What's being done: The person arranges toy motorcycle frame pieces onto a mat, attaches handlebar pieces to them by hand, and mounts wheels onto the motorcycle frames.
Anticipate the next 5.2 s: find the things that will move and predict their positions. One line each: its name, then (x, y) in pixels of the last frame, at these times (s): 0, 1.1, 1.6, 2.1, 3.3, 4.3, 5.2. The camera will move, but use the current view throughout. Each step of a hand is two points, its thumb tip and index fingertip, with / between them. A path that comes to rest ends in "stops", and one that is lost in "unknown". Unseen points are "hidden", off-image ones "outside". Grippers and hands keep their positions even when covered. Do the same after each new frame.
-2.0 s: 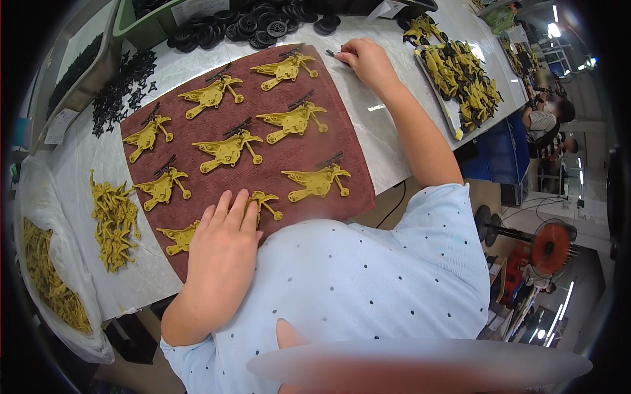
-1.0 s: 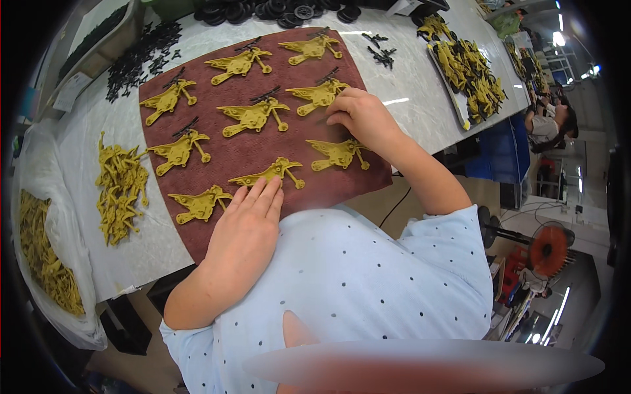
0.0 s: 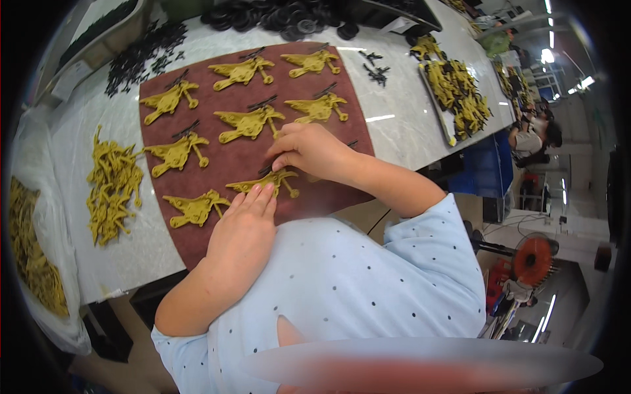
black toy handlebar: hidden (343, 49) (234, 151) (215, 170) (208, 190) (207, 178) (207, 178)
black toy wheel: hidden hidden hidden hidden hidden (352, 30) (341, 75)
left hand: (269, 227)/(269, 198) (216, 236)/(215, 202) (207, 236)/(199, 205) (215, 245)/(201, 213) (219, 241)/(205, 212) (270, 54)/(267, 50) (298, 75)/(299, 55)
right hand: (280, 162)/(276, 154) (337, 61)/(338, 54) (236, 159)/(230, 147) (234, 167)/(232, 157) (211, 187)/(223, 175) (348, 40)/(351, 31) (340, 74)/(338, 73)

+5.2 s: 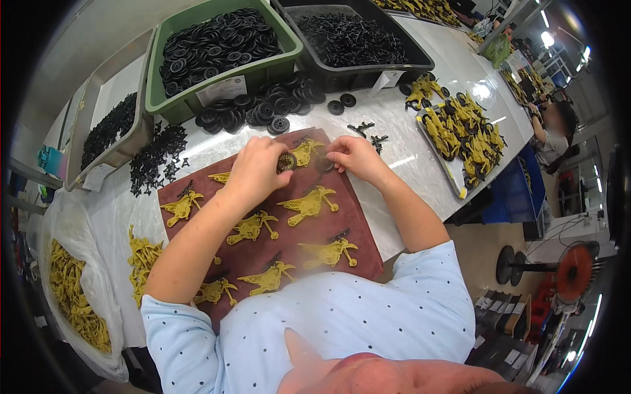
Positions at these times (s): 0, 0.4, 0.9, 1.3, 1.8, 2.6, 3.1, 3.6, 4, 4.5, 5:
black toy wheel: (335, 107) (335, 107) (335, 107) (335, 107) (332, 107) (260, 184) stops
black toy wheel: (279, 125) (279, 125) (279, 125) (279, 125) (281, 124) (215, 193) stops
black toy wheel: (348, 99) (348, 99) (348, 99) (348, 99) (348, 99) (348, 99) (348, 99) (348, 99) (345, 98) (284, 123) (202, 210)
left hand: (286, 172)/(282, 151) (283, 182)/(278, 165) (285, 182)/(277, 172) (285, 182)/(278, 171) (277, 127)/(278, 129) (215, 205)/(214, 193) (218, 207)/(218, 196) (221, 205)/(221, 197) (224, 148)/(227, 141) (256, 126)/(261, 118) (166, 217)/(163, 210)
right hand: (329, 156)/(329, 154) (328, 156)/(329, 154) (328, 153)/(329, 152) (327, 154)/(330, 150) (335, 111)/(334, 102) (265, 176)/(266, 170) (265, 175)/(267, 171) (273, 153)/(274, 153) (345, 103)/(343, 97) (290, 119)/(286, 111) (205, 199)/(205, 192)

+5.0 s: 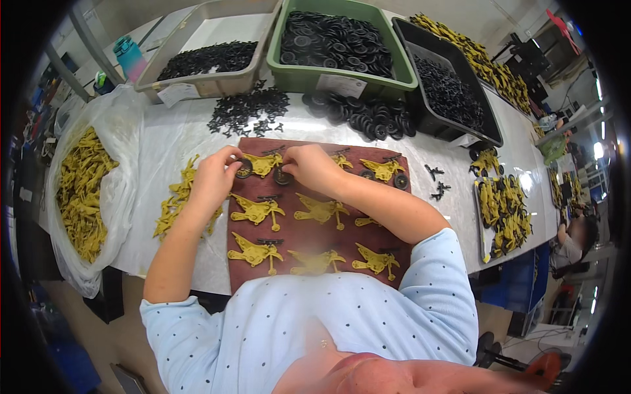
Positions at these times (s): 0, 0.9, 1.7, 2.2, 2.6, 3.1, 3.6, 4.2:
black toy wheel: hidden hidden hidden hidden (285, 200) (278, 226) stops
black toy wheel: hidden hidden hidden hidden (245, 156) (235, 213) (238, 216) hidden
left hand: (239, 164)/(238, 157) (241, 179)/(237, 162) (259, 148)/(249, 134) (311, 114)/(311, 102) (260, 169)/(251, 145) (243, 229)/(240, 204) (242, 224)/(237, 204) (281, 151)/(290, 144)
right hand: (285, 168)/(286, 161) (285, 172)/(290, 169) (339, 98)/(340, 95) (345, 105)/(348, 105) (289, 197)/(288, 189) (281, 220)/(284, 215) (285, 221)/(287, 214) (334, 129)/(326, 123)

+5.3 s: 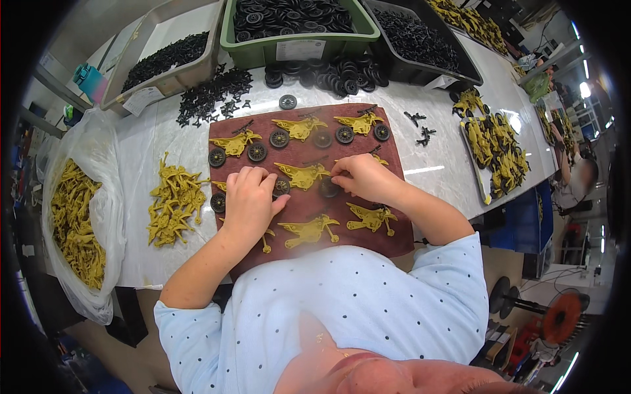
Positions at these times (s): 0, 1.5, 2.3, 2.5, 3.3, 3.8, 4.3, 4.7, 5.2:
black toy wheel: hidden hidden hidden (370, 83) (386, 177) (384, 179) (390, 177) stops
black toy wheel: (288, 102) (288, 102) (285, 102) (286, 97) (347, 176) (346, 180) (349, 177) stops
black toy wheel: hidden hidden hidden hidden (361, 102) (361, 102) (361, 102) (356, 102) (392, 230)
black toy wheel: hidden hidden hidden hidden (356, 91) (356, 91) (356, 91) (348, 89) (366, 174)
left hand: (282, 200)/(275, 178) (285, 194)/(276, 180) (276, 107)/(281, 100) (280, 105)/(287, 90) (338, 191)/(346, 168) (341, 191)/(341, 176) (352, 182)/(346, 169) (333, 90)/(338, 85) (362, 183)/(374, 161)
right hand: (337, 181)/(336, 178) (331, 199)/(329, 183) (338, 85)/(337, 80) (368, 85)/(367, 75) (390, 172)/(386, 168) (389, 177)/(389, 170) (368, 99)/(373, 98) (355, 100)/(359, 93) (397, 228)/(397, 222)

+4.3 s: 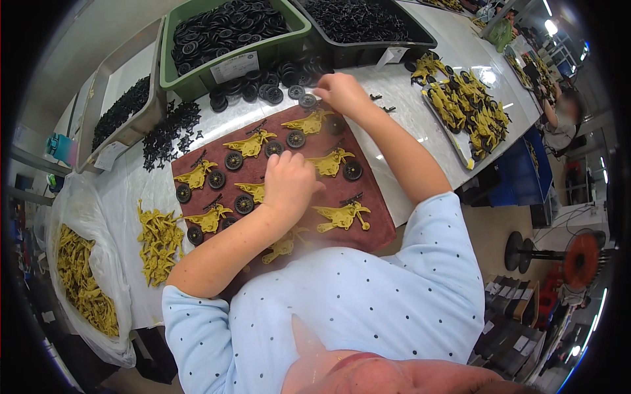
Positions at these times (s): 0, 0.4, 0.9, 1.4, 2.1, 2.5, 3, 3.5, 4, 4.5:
black toy wheel: (308, 100) (302, 102) (370, 222) (363, 226) (375, 218) stops
black toy wheel: (296, 93) (291, 92) (320, 175) (322, 228) (328, 227) stops
black toy wheel: hidden hidden hidden hidden hidden hidden hidden (310, 222) (310, 243) (309, 243)
black toy wheel: hidden hidden hidden hidden hidden hidden hidden (270, 214) (272, 250) (270, 244)
left hand: (316, 184)/(306, 173) (277, 97)/(282, 90) (323, 184)/(328, 160) (320, 240)/(324, 218) (334, 236)/(333, 218) (281, 129)/(285, 124) (267, 95)/(270, 88) (266, 223)/(266, 209) (264, 259)/(260, 253) (263, 260)/(257, 249)
right hand: (315, 95)/(321, 92) (302, 100)/(304, 91) (374, 219)/(374, 213) (366, 225)/(369, 213) (379, 227)/(377, 207) (331, 110)/(331, 103) (293, 90)/(295, 89) (317, 221)/(313, 212) (319, 240)/(318, 229) (319, 243)/(313, 227)

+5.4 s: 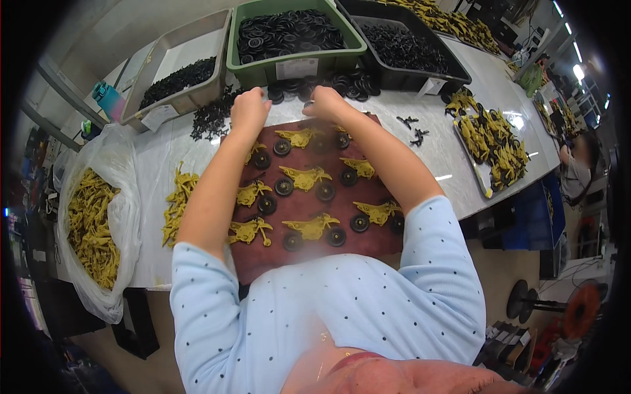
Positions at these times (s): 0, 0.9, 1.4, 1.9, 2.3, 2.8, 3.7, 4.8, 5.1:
black toy wheel: (310, 106) (279, 238) (278, 240) (278, 239) (276, 240) (274, 240) hidden hidden (285, 235)
black toy wheel: (265, 96) (228, 221) (234, 237) (233, 234) (233, 247) (230, 250) hidden hidden hidden
left hand: (270, 102)/(261, 95) (236, 230)/(222, 210) (243, 243)/(226, 227) (242, 240)/(225, 225) (242, 253)/(226, 239) (259, 278)/(268, 265) (260, 106)/(249, 100) (242, 79)/(238, 83) (227, 83)/(234, 94)
right hand: (307, 112)/(314, 103) (281, 254)/(269, 232) (274, 252)/(268, 236) (275, 251)/(268, 237) (276, 257)/(265, 240) (280, 249)/(273, 234) (448, 164)/(445, 163) (446, 158)/(445, 157) (445, 157)/(442, 156)

